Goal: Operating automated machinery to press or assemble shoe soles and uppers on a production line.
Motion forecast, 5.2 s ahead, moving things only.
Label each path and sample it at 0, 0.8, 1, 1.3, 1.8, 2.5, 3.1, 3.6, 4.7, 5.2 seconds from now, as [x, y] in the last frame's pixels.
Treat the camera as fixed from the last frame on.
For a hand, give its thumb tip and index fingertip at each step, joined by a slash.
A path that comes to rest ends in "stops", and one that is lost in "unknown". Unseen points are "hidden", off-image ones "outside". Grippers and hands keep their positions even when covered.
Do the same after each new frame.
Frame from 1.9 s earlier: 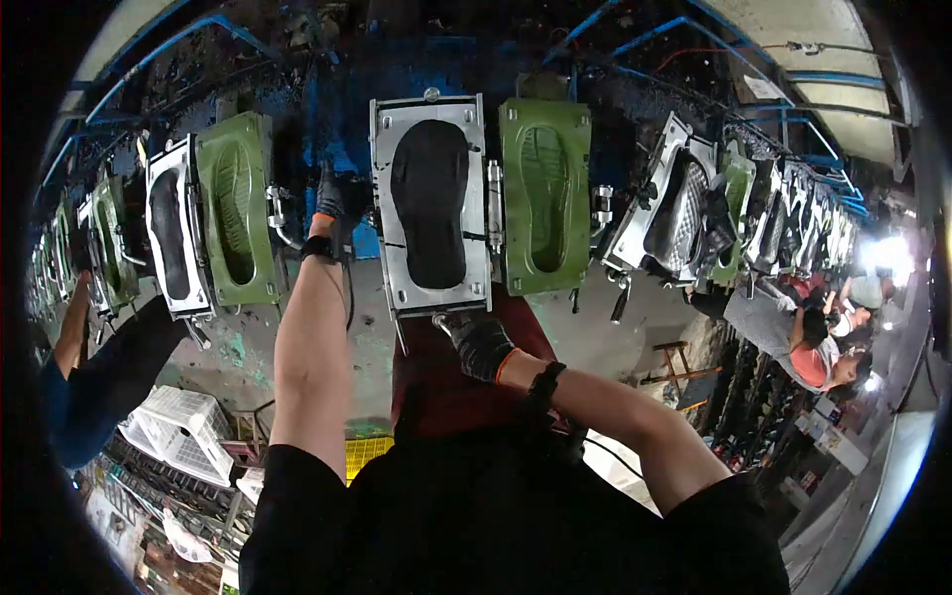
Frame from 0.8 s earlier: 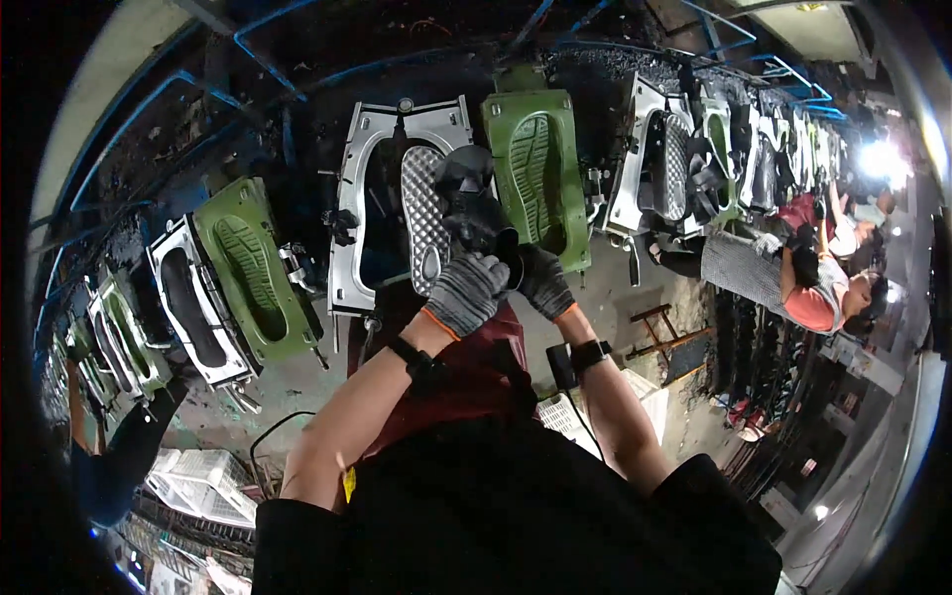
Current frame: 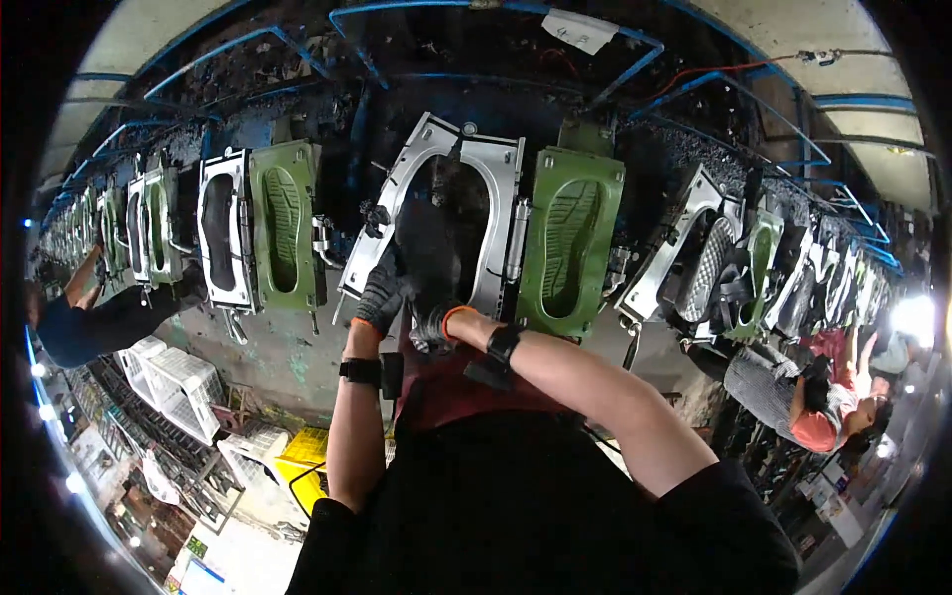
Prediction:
silver mold frame: [443, 220] [443, 220] [443, 220] [414, 265] [459, 253] [444, 259] [446, 255] [441, 262] [486, 261] [486, 261]
black shoe upper: [428, 253] [453, 233] [441, 250] [429, 268] [457, 256] [441, 258] stops
black shoe upper: [735, 286] [735, 286] [735, 286] [735, 286] [735, 286] [735, 286] [735, 286] [735, 286] [732, 270] [754, 217]
left hand: [412, 278]/[407, 255] [438, 229]/[427, 220] [432, 257]/[412, 236] [413, 310]/[382, 273] [434, 334]/[414, 294] [455, 247]/[453, 224] [494, 264]/[467, 213] [372, 207]/[374, 208] [702, 316]/[706, 305] [678, 255]/[669, 234]
right hand: [419, 311]/[422, 304] [475, 270]/[483, 266] [447, 272]/[446, 262] [426, 262]/[413, 248] [460, 318]/[449, 280] [433, 373]/[456, 313] [442, 397]/[449, 351] [457, 376]/[450, 355] [695, 307]/[702, 294] [715, 242]/[717, 242]

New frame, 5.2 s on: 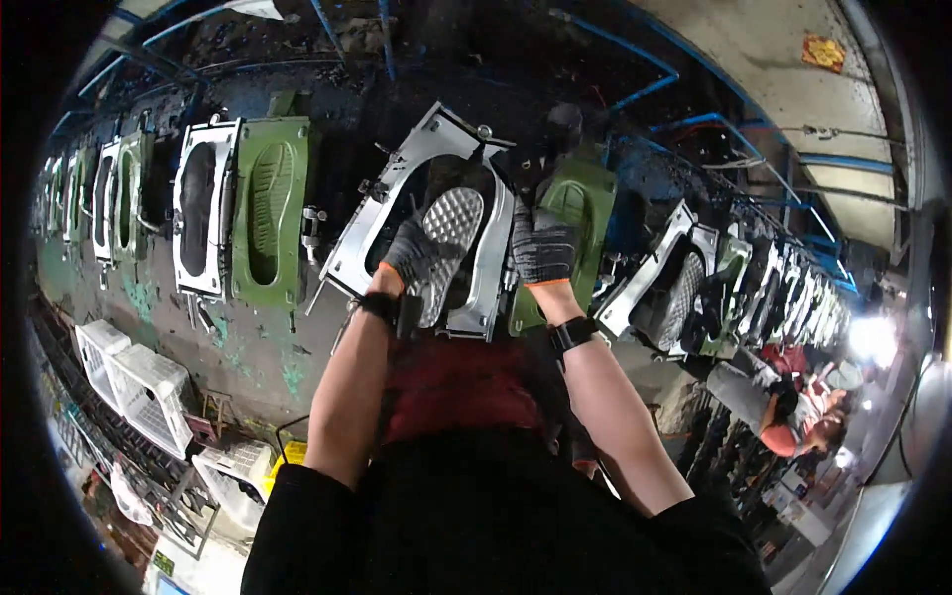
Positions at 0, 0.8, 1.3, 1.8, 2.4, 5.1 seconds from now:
silver mold frame: [425, 223] [425, 223] [425, 223] [439, 224] [449, 234] hidden
black shoe upper: [553, 171] [456, 226] [462, 217] [462, 233] [450, 241] hidden
left hand: [438, 224]/[449, 201] [447, 214]/[444, 204] [437, 250]/[432, 230] [379, 339]/[351, 268] [495, 213]/[495, 172] [498, 352]/[516, 342]
right hand: [512, 215]/[524, 218] [473, 249]/[485, 246] [448, 238]/[446, 219] [442, 253]/[429, 226] [406, 351]/[455, 290] [527, 489]/[528, 483]

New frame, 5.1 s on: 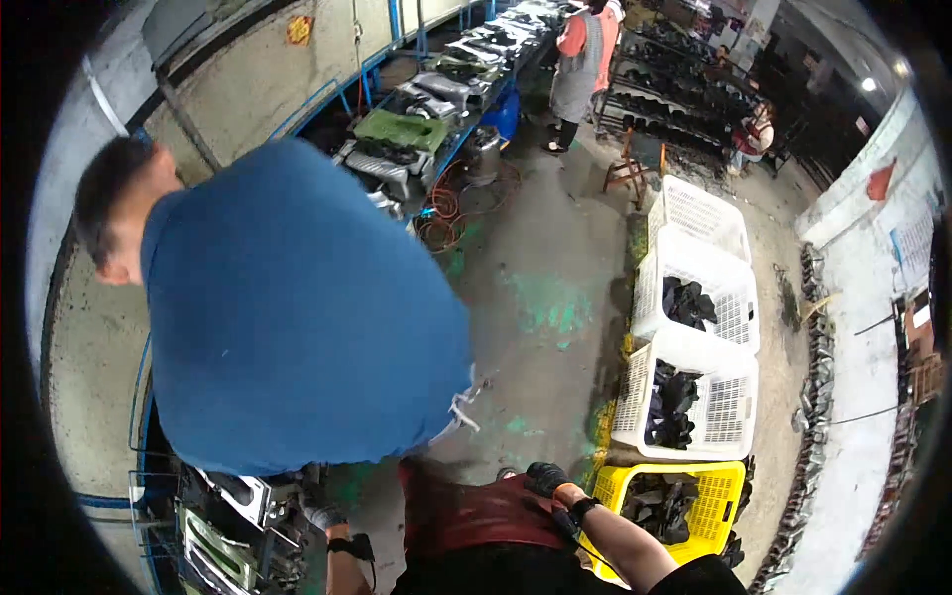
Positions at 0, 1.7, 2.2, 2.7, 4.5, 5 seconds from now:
black shoe upper: hidden [506, 46] [506, 46] [506, 46] [531, 38] [511, 26]
quilted metal shoe last: hidden [498, 43] [498, 43] [498, 43] [550, 39] [540, 29]
left hand: [296, 474]/[295, 459] [539, 118]/[539, 121] [538, 75]/[537, 77] [537, 53]/[537, 53] [536, 42]/[531, 44] [543, 35]/[535, 41]
right hand: [521, 483]/[528, 475] [595, 125]/[597, 129] [555, 105]/[547, 107] [563, 80]/[563, 82] [555, 52]/[553, 55] [531, 45]/[528, 46]

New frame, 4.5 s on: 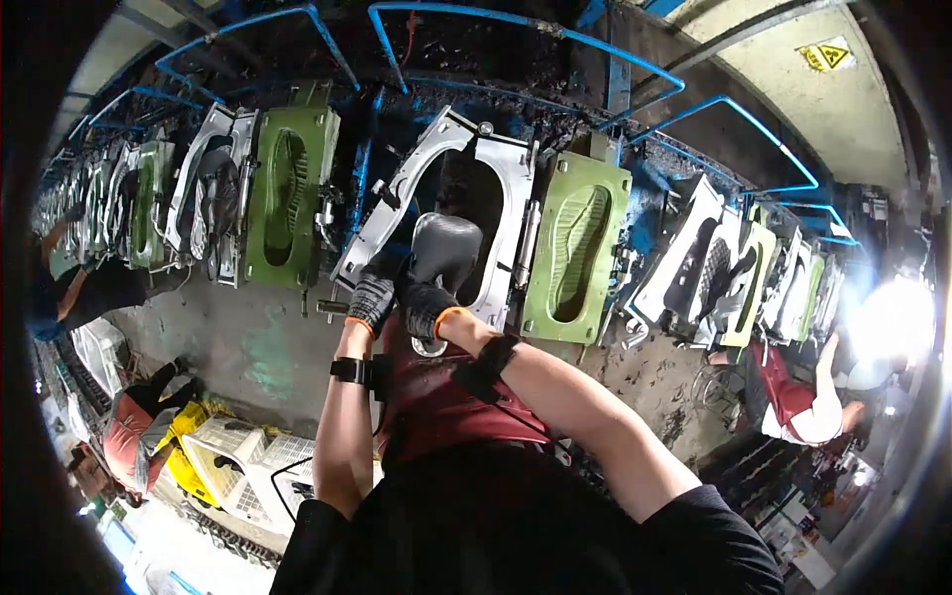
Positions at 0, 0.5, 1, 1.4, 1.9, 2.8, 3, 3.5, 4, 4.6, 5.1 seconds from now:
silver mold frame: [446, 223] [446, 223] [446, 223] [446, 223] [446, 223] [474, 227] [475, 231] [484, 222] [469, 229] [480, 229] [478, 223]
black shoe upper: [443, 253] [506, 168] [453, 214] [447, 245] [490, 213] [476, 226] [475, 220] [482, 217] [469, 221] [477, 224] [477, 219]
quilted metal shoe last: [428, 320] [470, 283] [463, 299] hidden hidden hidden hidden hidden hidden hidden hidden
left hand: [392, 278]/[396, 259] [446, 297]/[431, 269] [429, 220]/[432, 220] [430, 237]/[423, 221] [471, 214]/[467, 211] [430, 344]/[415, 285] [423, 245]/[410, 216] [513, 235]/[506, 191] [510, 202]/[498, 161] [498, 234]/[496, 190] [450, 307]/[467, 266]
right hand: [435, 327]/[433, 320] [472, 250]/[472, 240] [472, 233]/[478, 232] [466, 246]/[475, 235] [498, 261]/[504, 259] [460, 259]/[456, 215] [428, 335]/[468, 274] [468, 334]/[490, 297] [448, 327]/[473, 284] [441, 358]/[475, 321] [480, 301]/[469, 279]

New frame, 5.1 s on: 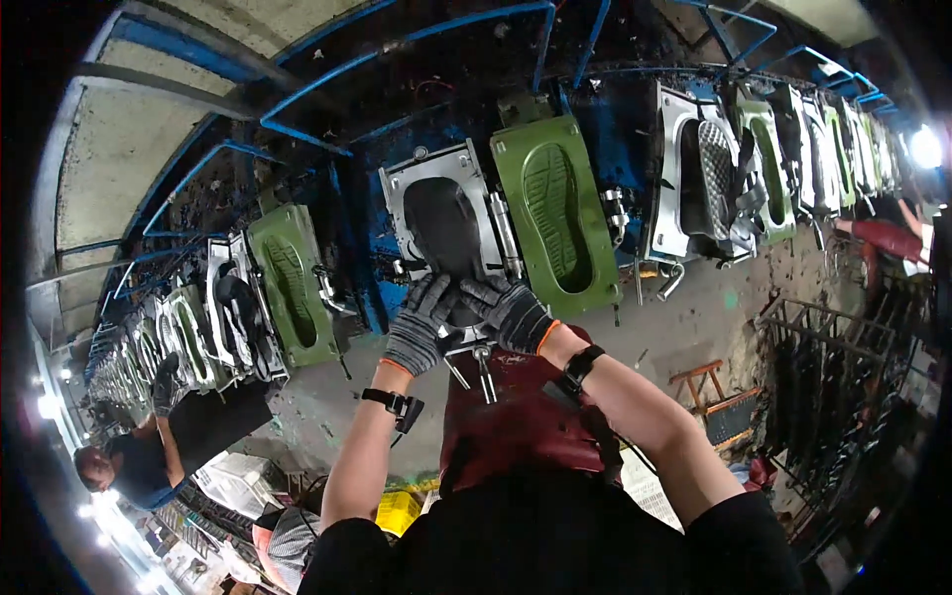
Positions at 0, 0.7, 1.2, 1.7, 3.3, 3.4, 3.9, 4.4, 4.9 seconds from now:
silver mold frame: [446, 241] [446, 241] [452, 247] [457, 245] [427, 244] stops
black shoe upper: [747, 186] [747, 186] [747, 186] [747, 186] [762, 133] [749, 115] [676, 222] [678, 184] [701, 163]
quilted metal shoe last: [716, 178] [716, 178] [716, 178] [716, 178] [681, 181] [682, 191] hidden hidden hidden
left hand: [460, 325]/[456, 282] [444, 285]/[446, 285] [464, 221]/[437, 192] [440, 193]/[414, 176] [692, 169]/[673, 140] [694, 171]/[671, 153] [667, 220]/[641, 224] [657, 162]/[648, 161] [698, 206]/[683, 192]
right hand: [483, 309]/[464, 293] [473, 283]/[475, 281] [464, 373]/[472, 314] [507, 365]/[494, 348] [751, 161]/[751, 168] [747, 148]/[750, 152] [690, 250]/[687, 239] [691, 197]/[689, 178] [701, 173]/[686, 164]

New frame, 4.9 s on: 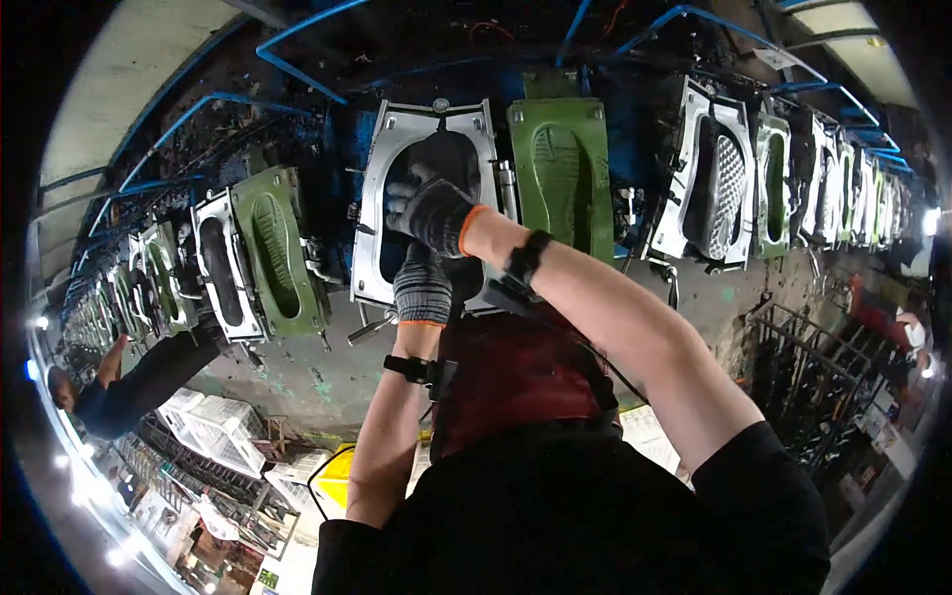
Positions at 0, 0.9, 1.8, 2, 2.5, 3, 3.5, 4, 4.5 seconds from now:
silver mold frame: [427, 205] [427, 236] [440, 223] [432, 222] [434, 226] [436, 225] [493, 231] stops
black shoe upper: [443, 201] [430, 235] [435, 219] [430, 225] [438, 235] stops
black shoe upper: hidden hidden [735, 203] [735, 203] [735, 203] [735, 203] [735, 203] [744, 198] [686, 125]
quilted metal shoe last: [724, 193] [724, 193] [724, 193] [724, 193] [724, 193] [724, 193] [724, 193] [724, 193] [678, 224]
left hand: [435, 252]/[425, 233] [417, 170]/[384, 136] [472, 199]/[451, 153] [472, 217]/[448, 166] [362, 187]/[370, 173] [357, 208]/[342, 199] [636, 238]/[640, 209] [729, 232]/[729, 209] [679, 214]/[678, 192]
right hand: [409, 225]/[391, 215] [428, 337]/[455, 280] [445, 352]/[461, 294] [448, 359]/[459, 322] [473, 351]/[466, 329] [485, 352]/[467, 329] [672, 299]/[673, 295] [736, 243]/[741, 230] [692, 171]/[692, 166]

